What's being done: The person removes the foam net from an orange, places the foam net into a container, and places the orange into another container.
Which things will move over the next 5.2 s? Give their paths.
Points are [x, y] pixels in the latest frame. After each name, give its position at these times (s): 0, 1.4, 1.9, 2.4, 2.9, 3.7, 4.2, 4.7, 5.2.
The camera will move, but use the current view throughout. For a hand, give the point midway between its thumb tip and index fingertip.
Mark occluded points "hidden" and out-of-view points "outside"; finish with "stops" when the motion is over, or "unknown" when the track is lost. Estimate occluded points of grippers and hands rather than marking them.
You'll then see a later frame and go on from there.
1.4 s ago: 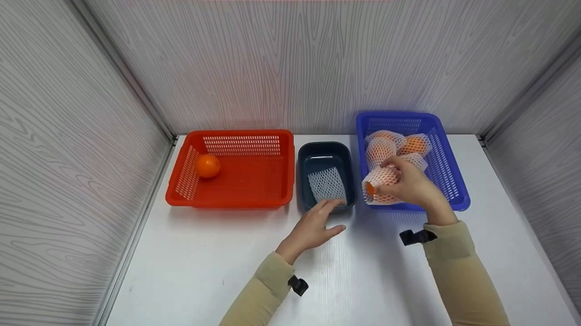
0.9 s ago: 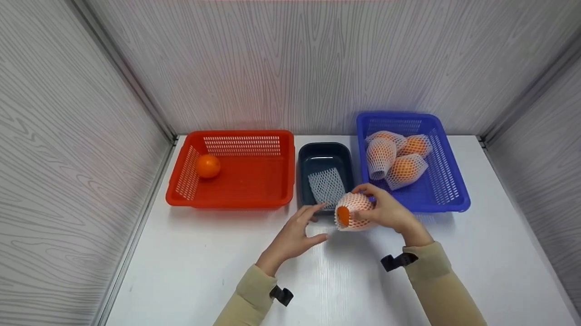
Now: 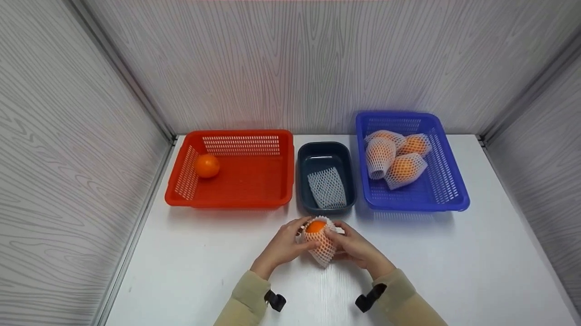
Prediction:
orange: [319, 235] [321, 244] [317, 251] [317, 251] [314, 247] stops
white foam net: [320, 242] [321, 243] [318, 248] [318, 245] [317, 239] [318, 232] [317, 229] [316, 225] [317, 221]
right hand: [323, 223] [323, 227] [320, 235] [322, 230] [321, 232] [321, 223] stops

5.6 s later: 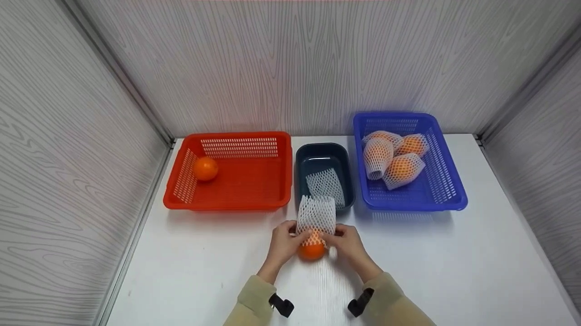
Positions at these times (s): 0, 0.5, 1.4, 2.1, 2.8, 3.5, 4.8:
orange: [312, 245] [312, 247] [312, 244] [312, 244] [302, 237] [274, 214] [237, 178]
white foam net: [316, 219] [317, 214] [322, 182] [325, 183] [329, 184] stops
left hand: [305, 224] [309, 231] [310, 236] [311, 237] [301, 229] [272, 208] [236, 171]
right hand: [318, 229] [317, 221] [324, 188] [329, 181] [318, 188] [296, 196] [285, 192]

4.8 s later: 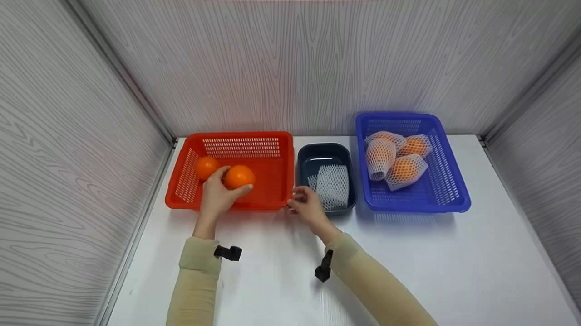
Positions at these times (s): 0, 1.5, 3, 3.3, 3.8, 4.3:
orange: [239, 178] [234, 180] [231, 170] [231, 169] [233, 166] [232, 163]
left hand: [238, 171] [234, 173] [232, 168] [232, 160] [237, 165] [235, 160]

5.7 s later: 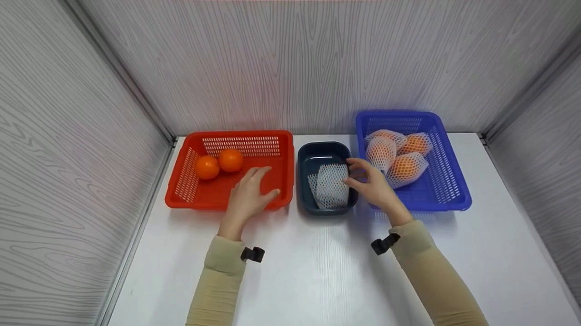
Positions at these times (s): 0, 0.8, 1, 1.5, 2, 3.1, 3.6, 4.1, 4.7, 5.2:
orange: [406, 168] [406, 168] [406, 168] [405, 168] [403, 176] [405, 180] [412, 181] [408, 175] [377, 184] [349, 204]
white foam net: [407, 169] [407, 169] [407, 169] [404, 170] [403, 177] [403, 181] [410, 181] [405, 174] [373, 185] [343, 204]
left hand: [272, 174] [309, 195] [318, 199] [333, 206] [340, 210] [339, 213] [348, 213] [352, 214] [335, 214] [323, 210]
right hand: [342, 166] [384, 151] [392, 150] [399, 155] [400, 165] [401, 169] [408, 167] [402, 163] [375, 177] [352, 197]

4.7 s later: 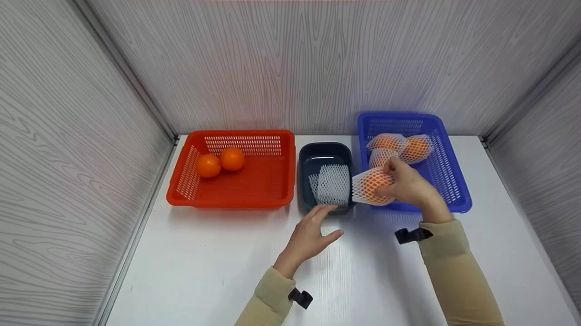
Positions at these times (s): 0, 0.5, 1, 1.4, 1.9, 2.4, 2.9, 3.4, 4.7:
orange: [378, 186] [350, 205] [336, 211] [328, 223] [324, 234] [322, 239] stops
white foam net: [374, 187] [345, 205] [333, 211] [326, 221] [323, 234] [322, 238] stops
left hand: [336, 215] [324, 211] [318, 211] [312, 215] [310, 224] [310, 228] stops
right hand: [376, 178] [353, 199] [341, 206] [331, 213] [324, 229] [323, 235] [321, 226] stops

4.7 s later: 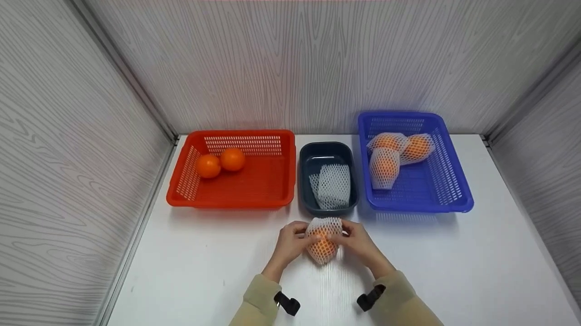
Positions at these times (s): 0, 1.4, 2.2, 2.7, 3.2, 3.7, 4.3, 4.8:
white foam net: [323, 240] [323, 241] [322, 237] [325, 237] [325, 233] [324, 234] [323, 231] [325, 223]

